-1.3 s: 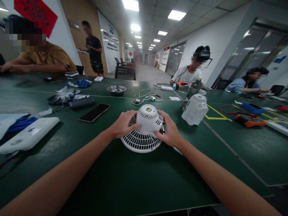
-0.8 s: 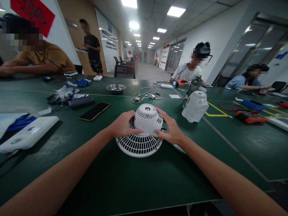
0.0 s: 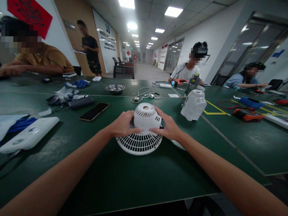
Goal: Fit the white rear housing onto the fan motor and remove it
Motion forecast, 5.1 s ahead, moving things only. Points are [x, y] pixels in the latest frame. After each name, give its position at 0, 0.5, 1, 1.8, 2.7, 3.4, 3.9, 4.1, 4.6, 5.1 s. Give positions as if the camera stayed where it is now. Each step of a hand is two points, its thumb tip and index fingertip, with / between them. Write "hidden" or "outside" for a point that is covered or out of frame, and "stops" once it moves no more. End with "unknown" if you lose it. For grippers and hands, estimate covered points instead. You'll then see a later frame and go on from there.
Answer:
white fan grille with motor: [140, 137] [139, 137] [145, 138] [145, 138] [145, 133] [143, 140] stops
left hand: [142, 130]/[142, 117] [143, 128]/[142, 117] [144, 134]/[141, 104] [147, 137]/[144, 104] [145, 126]/[142, 113] [145, 132]/[144, 118] stops
right hand: [151, 130]/[153, 105] [150, 130]/[153, 107] [155, 132]/[154, 107] [153, 133]/[152, 109] [154, 128]/[158, 104] [153, 133]/[155, 108] [152, 134]/[155, 107] [152, 133]/[155, 107] [152, 132]/[155, 108] [153, 132]/[154, 111]

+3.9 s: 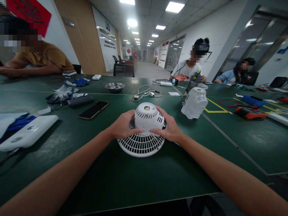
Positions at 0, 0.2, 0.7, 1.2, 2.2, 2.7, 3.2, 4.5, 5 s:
white fan grille with motor: [141, 139] [141, 138] [141, 139] [141, 138] [141, 138] [141, 138] [144, 138] [144, 141] [143, 127]
white rear motor housing: [148, 118] [148, 117] [148, 117] [149, 117] [149, 116] [149, 117] [150, 118] [149, 121] [151, 112]
left hand: [143, 130]/[143, 115] [143, 130]/[144, 114] [143, 129]/[143, 114] [144, 130]/[144, 115] [144, 129]/[143, 115] [144, 130]/[144, 115] [142, 127]/[142, 102] [146, 138]/[144, 105] [132, 110]/[130, 105]
right hand: [151, 132]/[154, 105] [151, 132]/[155, 105] [151, 130]/[155, 106] [152, 131]/[154, 109] [152, 129]/[152, 111] [151, 130]/[153, 111] [155, 131]/[154, 105] [148, 136]/[150, 108] [152, 126]/[159, 100]

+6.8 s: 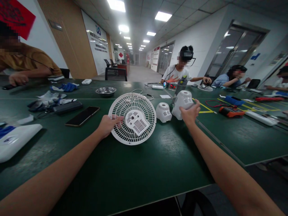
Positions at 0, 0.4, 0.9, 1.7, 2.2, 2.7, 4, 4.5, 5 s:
white fan grille with motor: [132, 119] [133, 119] [133, 119] [133, 119] [133, 119] [133, 118] [133, 119] [136, 124] [135, 128]
white rear motor housing: hidden hidden hidden hidden hidden [188, 92] [154, 110] stops
stack of white housings: [183, 104] [186, 97] [166, 102] [185, 102] [184, 103] [180, 106] stops
left hand: [123, 118]/[122, 118] [124, 118]/[122, 118] [123, 118]/[122, 118] [124, 117]/[122, 118] [123, 118]/[122, 119] [123, 118]/[122, 118] [123, 116]/[121, 118] [112, 108]/[118, 116] [123, 116]/[125, 117]
right hand: [181, 108]/[194, 100] [178, 105]/[190, 103] [164, 108]/[174, 102] [185, 103]/[196, 98] [185, 102]/[194, 98] [184, 102]/[197, 94] [145, 121]/[139, 127] [148, 121]/[153, 112] [151, 119]/[153, 110]

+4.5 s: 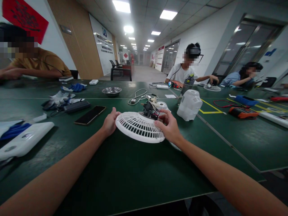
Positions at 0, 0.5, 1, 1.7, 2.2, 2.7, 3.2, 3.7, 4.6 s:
white fan grille with motor: [141, 124] [140, 128] [140, 128] [140, 133] [139, 141] [139, 140] [139, 141] [141, 144] [140, 143]
white rear motor housing: [162, 108] [162, 108] [161, 109] [144, 116] [145, 121] [145, 121] [146, 121] [142, 123] [146, 123]
left hand: [118, 107]/[124, 116] [129, 116]/[130, 117] [130, 117]/[129, 113] [133, 121]/[135, 113] [140, 131]/[138, 120] [140, 130]/[139, 122] [140, 131]/[138, 121] [141, 141]/[136, 105] [143, 139]/[141, 109]
right hand: [154, 121]/[158, 112] [157, 119]/[158, 110] [164, 114]/[168, 107] [152, 125]/[154, 107] [152, 131]/[151, 108] [151, 130]/[151, 107] [150, 133]/[152, 106] [152, 136]/[149, 110] [146, 138]/[148, 109]

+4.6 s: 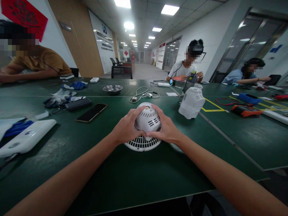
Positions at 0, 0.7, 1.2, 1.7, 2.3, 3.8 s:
white fan grille with motor: [143, 141] [142, 129] [145, 116] [147, 119] [143, 117] [143, 117]
white rear motor housing: [148, 121] [150, 112] [155, 112] [166, 107] [175, 110] hidden
left hand: [145, 137]/[143, 106] [122, 106]/[127, 110] [135, 115]/[135, 114] [136, 118]/[135, 117] [134, 117]/[133, 116] [133, 118]/[133, 117]
right hand: [148, 136]/[150, 107] [152, 124]/[158, 104] [161, 113]/[151, 118] [166, 111]/[171, 103] [189, 104]/[198, 94] [191, 103]/[206, 97]

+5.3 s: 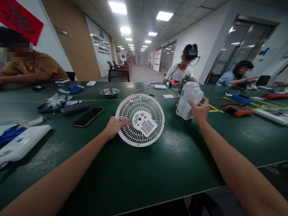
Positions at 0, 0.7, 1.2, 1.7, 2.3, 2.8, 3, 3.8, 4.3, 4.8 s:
white fan grille with motor: [140, 120] [140, 120] [140, 120] [140, 119] [139, 119] [143, 112] [139, 125] [138, 130] stops
white rear motor housing: hidden [194, 91] [166, 102] [164, 111] [160, 109] [160, 109] [160, 109] [161, 111] [162, 109] [148, 106]
left hand: [130, 121]/[129, 119] [130, 120]/[130, 119] [130, 120]/[129, 119] [129, 121]/[128, 118] [129, 121]/[127, 119] [115, 108]/[124, 116] [114, 108]/[127, 116] [127, 116]/[127, 116] stops
right hand: [189, 101]/[201, 96] [190, 101]/[203, 94] [168, 109]/[176, 101] [163, 119]/[171, 113] [151, 119]/[146, 126] [156, 115]/[159, 109] [151, 124]/[158, 109] [164, 116]/[166, 104] [167, 110]/[171, 106] [157, 113]/[161, 102]

